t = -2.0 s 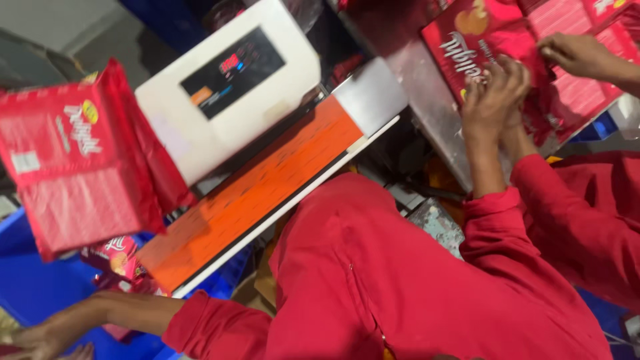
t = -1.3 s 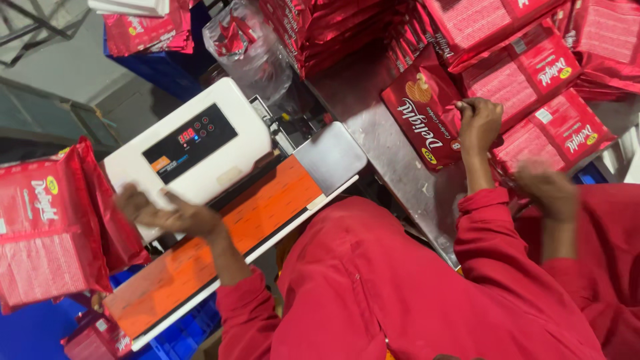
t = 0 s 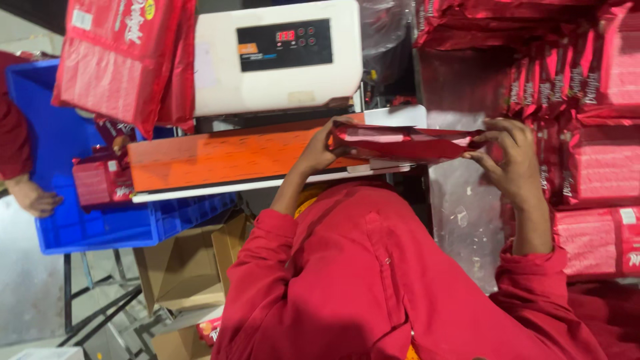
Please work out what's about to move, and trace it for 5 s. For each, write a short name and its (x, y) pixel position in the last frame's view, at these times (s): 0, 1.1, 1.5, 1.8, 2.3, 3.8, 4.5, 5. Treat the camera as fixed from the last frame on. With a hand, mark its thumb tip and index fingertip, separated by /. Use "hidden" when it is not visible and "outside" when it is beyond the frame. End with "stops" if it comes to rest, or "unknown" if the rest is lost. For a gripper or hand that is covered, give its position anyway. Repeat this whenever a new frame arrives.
red Delight cookie pack: (405, 143) (414, 131) (419, 132) (400, 157) (395, 156) (378, 139) (297, 150) (106, 169)
left hand: (356, 153)/(352, 123) (346, 116)/(348, 114) (346, 120)/(350, 114) (339, 123)/(339, 122) (347, 125)/(345, 128) (312, 112)/(311, 121) (207, 137)/(209, 132) (144, 120)/(158, 121)
right hand: (465, 155)/(478, 137) (496, 140)/(497, 138) (493, 144)/(492, 140) (478, 131)/(480, 127) (454, 112)/(452, 109) (428, 88)/(428, 86) (366, 88)/(376, 82) (422, 90)/(437, 88)

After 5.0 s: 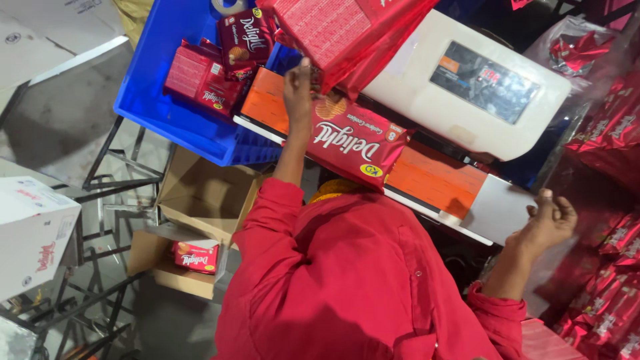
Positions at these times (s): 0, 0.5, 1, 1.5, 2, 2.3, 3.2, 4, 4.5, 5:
red Delight cookie pack: (335, 30) (335, 9) outside (410, 104) (507, 258) (557, 300) (525, 263) (522, 268) (521, 263) (523, 261)
left hand: (304, 64)/(308, 70) (296, 42)/(296, 42) (316, 14)/outside (363, 104)/(362, 71) (441, 214)/(461, 192) (501, 236)/(504, 234) (498, 178)/(495, 191) (494, 199)/(490, 197) (496, 198)/(491, 196) (499, 199)/(492, 197)
right hand: (547, 192)/(561, 199) (498, 167)/(512, 171) (501, 174)/(516, 179) (479, 177)/(496, 175) (510, 232)/(508, 231) (541, 284)/(539, 281) (527, 227)/(528, 219) (524, 238)/(524, 226) (556, 240)/(559, 237) (539, 237)/(542, 231)

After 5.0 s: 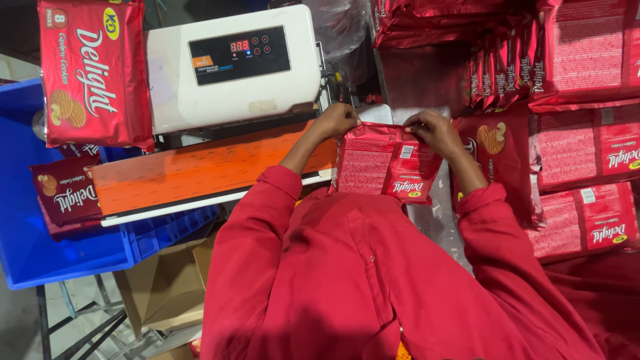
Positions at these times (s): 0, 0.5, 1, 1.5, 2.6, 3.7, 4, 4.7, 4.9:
red Delight cookie pack: (387, 163) (388, 165) (393, 162) (391, 163) (392, 162) (389, 156) (382, 143) (374, 128) (369, 126)
left hand: (361, 121)/(358, 124) (381, 131)/(374, 127) (382, 130)/(375, 127) (383, 130)/(375, 126) (384, 130)/(376, 125) (344, 121)/(342, 127) (324, 111)/(325, 119) (314, 109)/(318, 119) (303, 110)/(309, 117)
right hand: (409, 128)/(407, 122) (410, 134)/(404, 129) (468, 125)/(460, 118) (410, 129)/(410, 124) (397, 125)/(394, 119) (389, 117)/(389, 117) (367, 99)/(368, 99) (354, 84)/(353, 87) (344, 86)/(346, 83)

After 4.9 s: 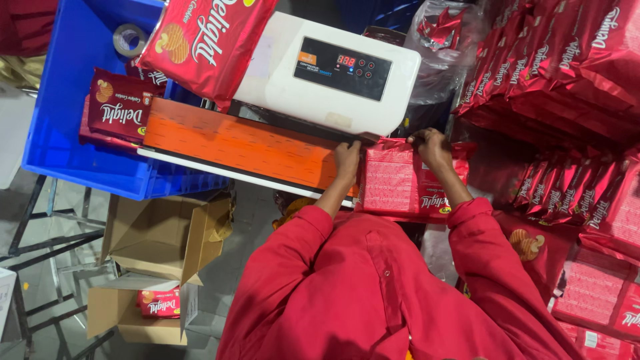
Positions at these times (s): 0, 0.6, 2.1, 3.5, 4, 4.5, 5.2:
red Delight cookie pack: (412, 180) (349, 173) (148, 119) hidden hidden outside hidden
red Delight cookie pack: hidden hidden hidden (417, 344) (425, 347) (450, 231) (412, 192)
left hand: (359, 138)/(362, 146) (302, 125)/(302, 133) (135, 102)/(127, 106) (279, 91)/(248, 69) (368, 183)/(367, 155) (380, 217)/(401, 194) (362, 173)/(373, 147)
right hand: (407, 135)/(409, 133) (398, 137)/(399, 138) (366, 150)/(370, 150) outside outside (466, 257)/(448, 253) (452, 222)/(466, 214)

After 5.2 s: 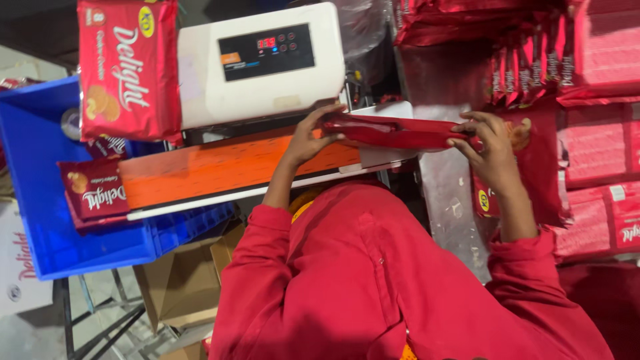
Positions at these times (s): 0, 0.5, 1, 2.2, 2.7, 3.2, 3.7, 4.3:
red Delight cookie pack: (398, 133) (395, 131) (394, 133) (380, 149) (393, 144) (402, 143) (410, 129) (373, 135)
left hand: (343, 138)/(341, 109) (334, 125)/(333, 112) (331, 119)/(330, 117) (326, 120)/(322, 123) (339, 118)/(338, 124) (341, 118)/(347, 120) (349, 100)/(355, 109) (306, 112)/(309, 118)
right hand: (448, 143)/(458, 128) (453, 141)/(465, 129) (468, 127)/(475, 128) (430, 92)/(424, 92) (442, 89)/(439, 89) (452, 90)/(447, 87) (463, 78)/(460, 75) (419, 75)/(415, 75)

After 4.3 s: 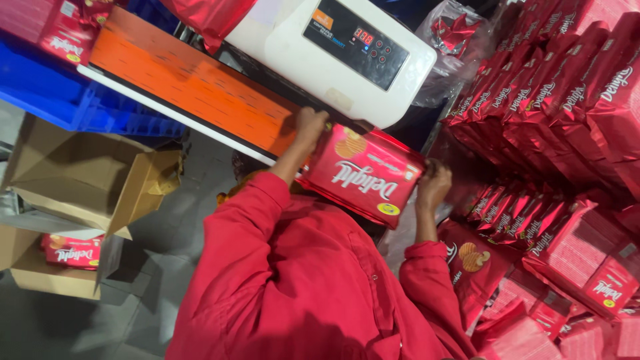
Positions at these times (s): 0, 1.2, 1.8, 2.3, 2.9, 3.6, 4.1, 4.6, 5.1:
red Delight cookie pack: (365, 175) (213, 91) (135, 43) (60, 5) outside outside outside (40, 41) (40, 41)
red Delight cookie pack: hidden hidden hidden hidden hidden hidden (377, 315) (419, 273) (427, 266)
left hand: (328, 113)/(326, 120) (176, 57)/(169, 50) (131, 47)/(60, 44) (34, 3)/(43, 9) (41, 34)/(77, 19) outside/(28, 13) outside (295, 115)/(290, 76) (334, 154)/(341, 122)
right hand: (432, 159)/(430, 157) (378, 142)/(383, 143) (399, 155)/(402, 158) (394, 155)/(398, 158) (385, 126)/(389, 124) (388, 121)/(389, 120) (384, 182)/(391, 183) (410, 280)/(440, 304) (428, 280)/(425, 284)

